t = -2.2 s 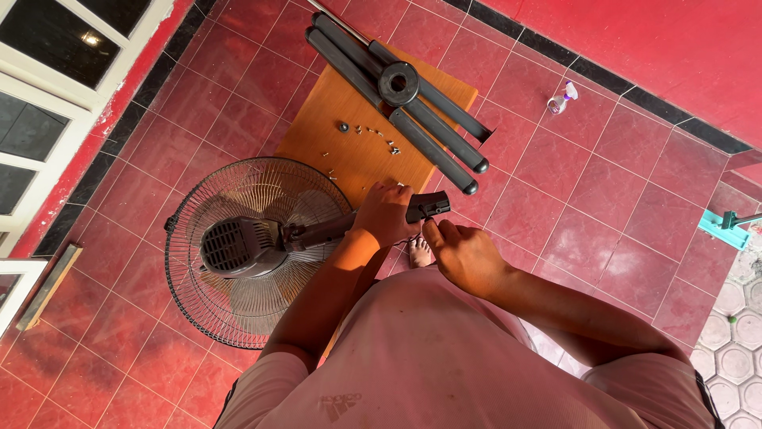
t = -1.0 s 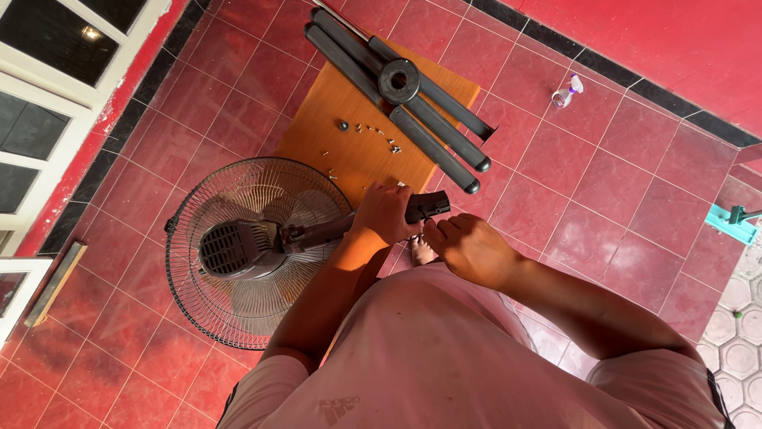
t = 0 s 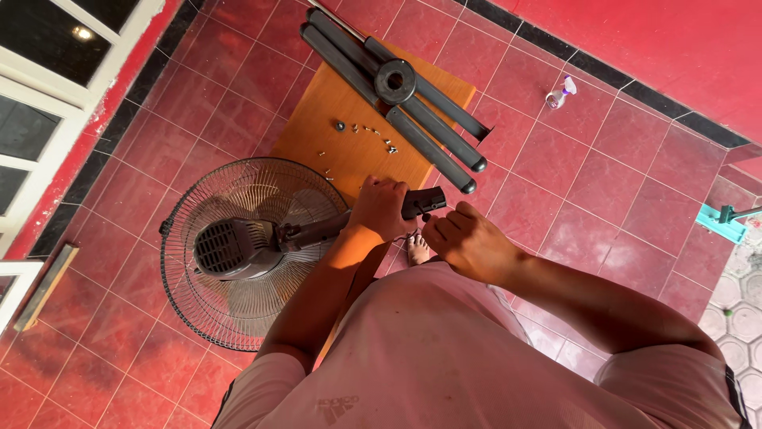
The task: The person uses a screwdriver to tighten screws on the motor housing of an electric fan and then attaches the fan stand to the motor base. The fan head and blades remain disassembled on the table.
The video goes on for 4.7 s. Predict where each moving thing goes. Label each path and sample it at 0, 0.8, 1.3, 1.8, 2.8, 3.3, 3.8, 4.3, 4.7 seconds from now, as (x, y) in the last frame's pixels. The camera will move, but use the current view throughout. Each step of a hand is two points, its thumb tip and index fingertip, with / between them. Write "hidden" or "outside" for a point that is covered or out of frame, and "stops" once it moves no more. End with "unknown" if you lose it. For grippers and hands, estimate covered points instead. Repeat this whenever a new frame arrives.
black-handled screwdriver: (426, 218) (422, 223) (426, 219) (427, 222) (429, 229) (427, 229) (434, 206) (354, 167) (338, 173)
left hand: (415, 220)/(402, 198) (416, 221)/(404, 200) (416, 221)/(404, 197) (416, 219)/(403, 198) (413, 220)/(405, 203) (417, 218)/(405, 205) (413, 231)/(388, 193) (379, 206)/(355, 214) (377, 205)/(357, 210)
right hand: (441, 246)/(435, 230) (437, 250)/(426, 234) (429, 238)/(435, 231) (425, 242)/(442, 240) (441, 248)/(437, 234) (443, 255)/(435, 238) (414, 209)/(428, 197) (357, 171)/(351, 168) (345, 172)/(329, 169)

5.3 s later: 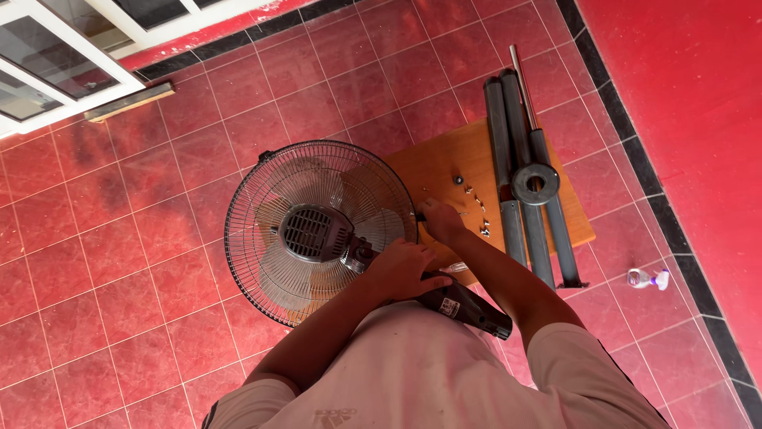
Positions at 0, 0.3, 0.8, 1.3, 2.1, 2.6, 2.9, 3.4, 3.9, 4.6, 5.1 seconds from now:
black-handled screwdriver: (421, 217) (428, 221) hidden hidden (429, 190) (421, 205) (424, 228) (486, 269) (445, 368) outside outside
small metal screw: (424, 188) (424, 188) (424, 188) (424, 188) hidden hidden hidden (472, 256) (428, 344) (405, 406) outside
left hand: (447, 284)/(426, 266) (444, 283)/(425, 270) (443, 280)/(430, 269) (445, 284)/(429, 271) (447, 281)/(429, 268) (448, 281)/(429, 268) (444, 281)/(438, 262) (437, 282)/(442, 259) (425, 336)/(427, 340) (401, 392)/(400, 384) (445, 408)/(446, 406)
right hand: (426, 221)/(421, 212) (429, 227)/(427, 217) (436, 258)/(434, 244) (430, 260)/(433, 252) (435, 186)/(429, 172) (426, 203)/(423, 197) (423, 228)/(425, 219) (473, 261)/(477, 252) (431, 349)/(437, 337) (405, 414)/(410, 404) (455, 428)/(461, 422)

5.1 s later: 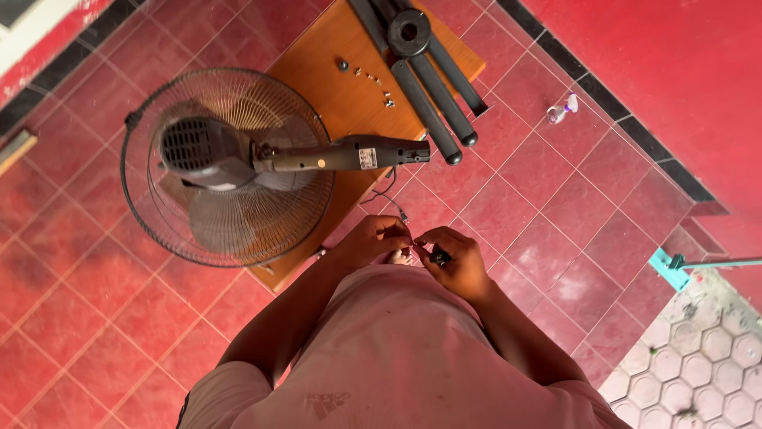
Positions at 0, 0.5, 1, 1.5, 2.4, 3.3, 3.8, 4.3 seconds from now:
black-handled screwdriver: (441, 256) (430, 214) (413, 176) (410, 171) (439, 182) (420, 175) stops
small metal screw: (413, 244) (409, 204) (400, 153) (397, 145) hidden hidden hidden hidden
left hand: (406, 244)/(408, 244) (394, 202)/(395, 198) (378, 159)/(388, 124) (381, 163)/(386, 123) (380, 160)/(386, 123) (381, 160)/(385, 123) (383, 160)/(385, 124) (401, 157)/(391, 128)
right hand: (419, 252)/(420, 243) (412, 208)/(417, 201) (401, 164)/(407, 158) (398, 157)/(405, 152) (434, 171)/(433, 171) (417, 176)/(421, 170) (416, 174)/(423, 166) (417, 172)/(427, 171)

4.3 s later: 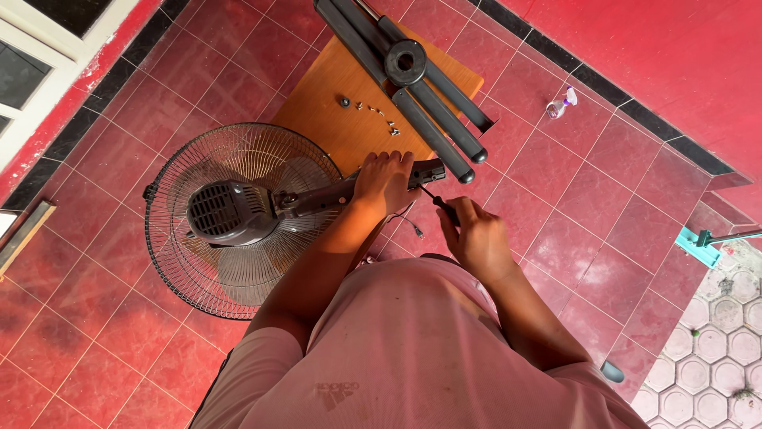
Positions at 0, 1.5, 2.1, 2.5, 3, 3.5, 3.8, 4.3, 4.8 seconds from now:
left hand: (417, 189)/(404, 163) (418, 186)/(400, 162) (417, 184)/(401, 166) (418, 185)/(401, 162) (419, 189)/(403, 165) (419, 197)/(405, 175) (419, 203)/(405, 178) stops
right hand: (441, 209)/(451, 206) (440, 217)/(444, 203) (437, 208)/(446, 199) (433, 209)/(443, 196) (429, 205)/(442, 205) (438, 215)/(454, 214) (432, 221)/(453, 225) (437, 217)/(457, 225) (441, 229)/(440, 219)

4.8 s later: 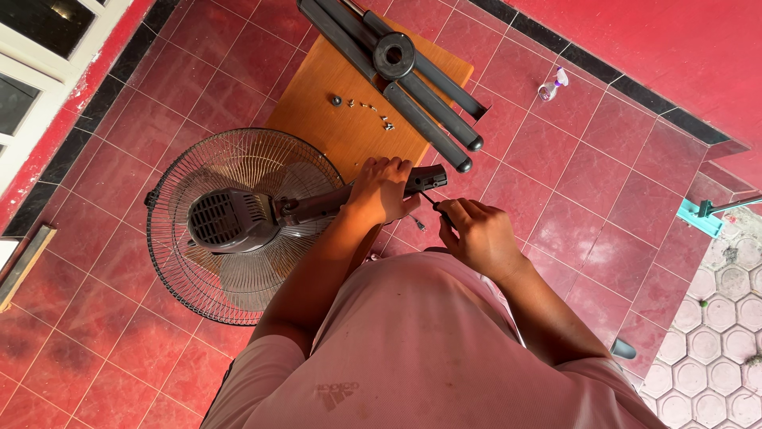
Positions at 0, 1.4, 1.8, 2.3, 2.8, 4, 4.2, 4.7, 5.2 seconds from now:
black-handled screwdriver: (439, 209) (437, 220) (438, 217) (433, 223) (436, 224) (435, 222) (442, 223) (438, 225) (435, 219)
left hand: (415, 196)/(402, 176) (423, 209)/(406, 172) (422, 212)/(407, 176) (426, 211)/(408, 176) (424, 212)/(407, 178) (415, 206)/(405, 182) stops
right hand: (443, 219)/(442, 208) (434, 226)/(446, 217) (429, 222)/(449, 220) (429, 233)/(443, 230) (433, 226)/(452, 228) (437, 234)/(448, 227) (441, 229)/(459, 223) (443, 240)/(450, 222) (439, 237)/(443, 205)

